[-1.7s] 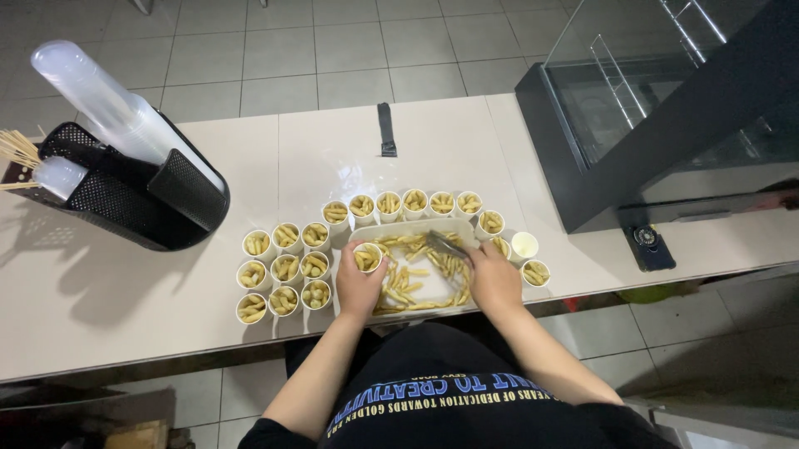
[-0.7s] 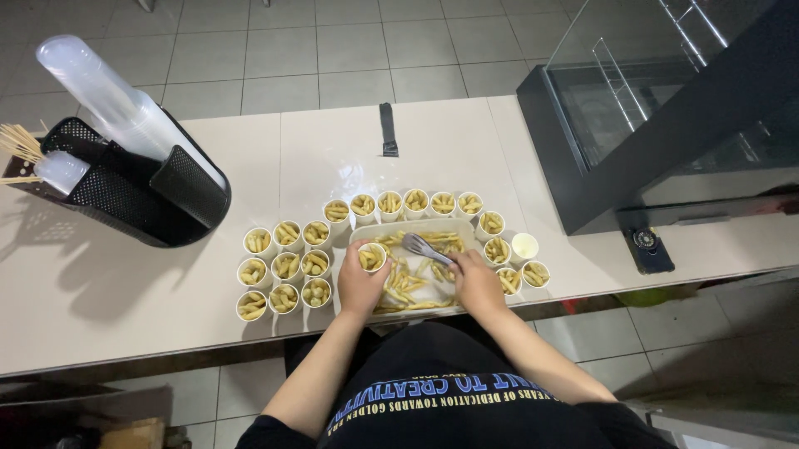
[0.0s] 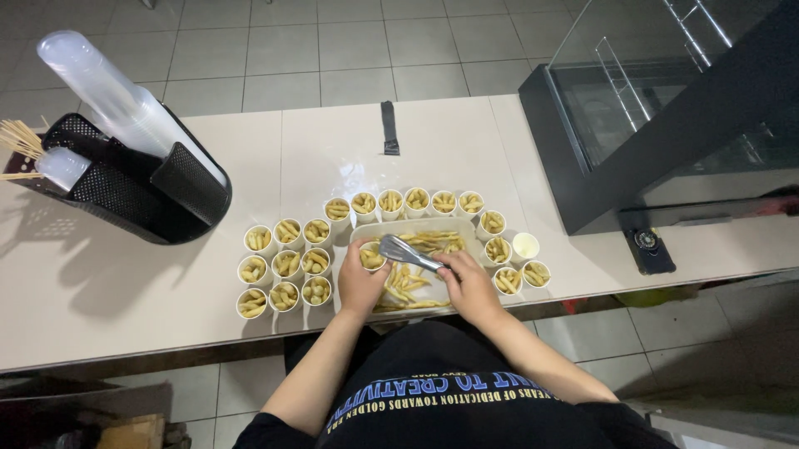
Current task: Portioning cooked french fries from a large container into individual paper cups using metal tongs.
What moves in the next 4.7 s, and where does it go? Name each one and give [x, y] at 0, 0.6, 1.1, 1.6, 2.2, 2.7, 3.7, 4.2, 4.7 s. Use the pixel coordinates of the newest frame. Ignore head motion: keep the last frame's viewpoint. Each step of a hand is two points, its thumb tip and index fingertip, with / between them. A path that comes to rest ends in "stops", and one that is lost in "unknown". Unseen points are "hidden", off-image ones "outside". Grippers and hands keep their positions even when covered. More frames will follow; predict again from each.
metal tongs: [412, 256] [420, 287] [458, 248] [467, 258] [409, 290] [419, 263] [450, 251] [449, 268] [434, 261]
right hand: [441, 271]/[436, 258] [444, 290]/[442, 282] [476, 268]/[475, 257] [482, 272]/[486, 275] [417, 286]/[417, 288] [438, 264]/[429, 277] [465, 266]/[465, 257] [476, 274]/[463, 268] [452, 267]/[456, 268]

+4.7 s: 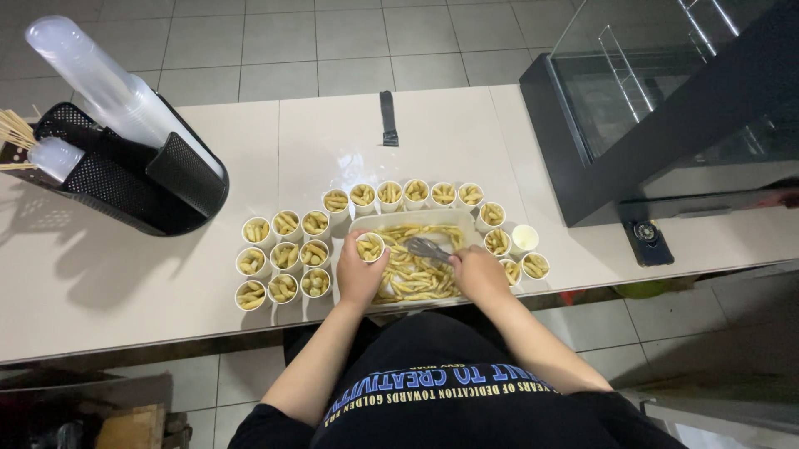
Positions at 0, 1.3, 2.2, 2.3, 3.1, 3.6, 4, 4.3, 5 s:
metal tongs: [432, 252] [428, 257] [406, 243] [407, 242] [426, 262] [436, 282] [406, 277] [409, 256] [441, 240]
right hand: [451, 258]/[454, 259] [446, 264]/[450, 265] [433, 258]/[430, 247] [436, 256]/[434, 246] [448, 268]/[448, 264] [458, 278]/[462, 280] [420, 272]/[426, 278] [427, 256]/[421, 269] [463, 246]/[464, 250]

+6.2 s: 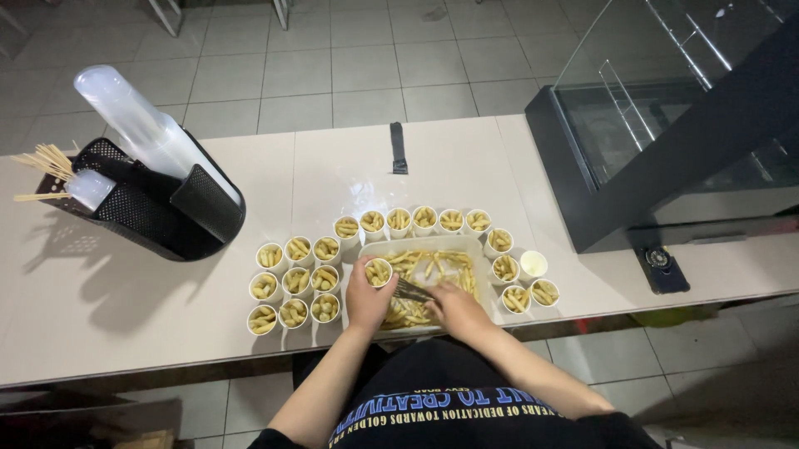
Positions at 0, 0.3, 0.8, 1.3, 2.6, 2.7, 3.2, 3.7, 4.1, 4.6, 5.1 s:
metal tongs: [413, 292] [439, 277] [463, 273] [451, 269] [413, 274] [413, 270] [448, 282] [425, 306] [455, 275] [441, 292] [444, 289]
right hand: [429, 305]/[427, 291] [456, 292]/[454, 277] [483, 291]/[478, 288] [468, 282]/[467, 272] [442, 289]/[436, 276] [444, 286]/[438, 274] [466, 291]/[464, 284] [448, 308]/[442, 300] [478, 288]/[470, 280] [466, 304]/[459, 293] [468, 311]/[468, 290]

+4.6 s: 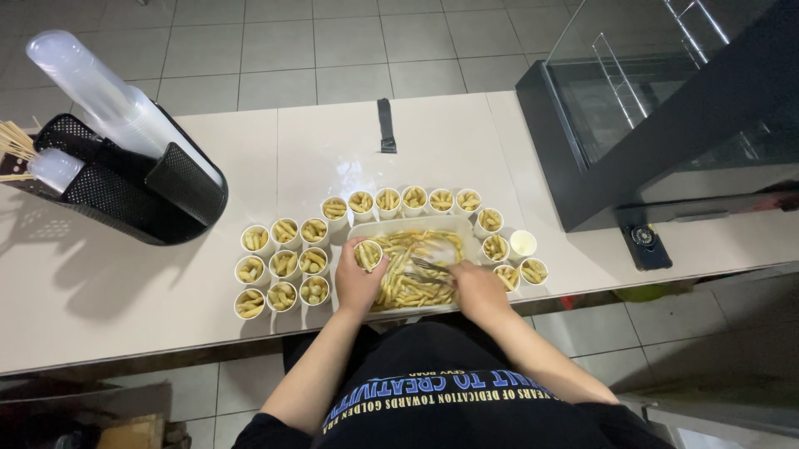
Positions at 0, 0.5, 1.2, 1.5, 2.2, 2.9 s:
paper cup of fries: [368, 256] [368, 256] [381, 263] stops
metal tongs: [432, 272] [436, 269] [453, 262] [423, 286] [435, 247] [417, 262]
left hand: [386, 257]/[364, 240] [385, 258]/[361, 241] [396, 268]/[378, 246] stops
right hand: [458, 283]/[450, 272] [459, 290]/[459, 269] [482, 277]/[480, 274] [455, 289]/[443, 282] [465, 262]/[460, 252] [450, 274]/[442, 262]

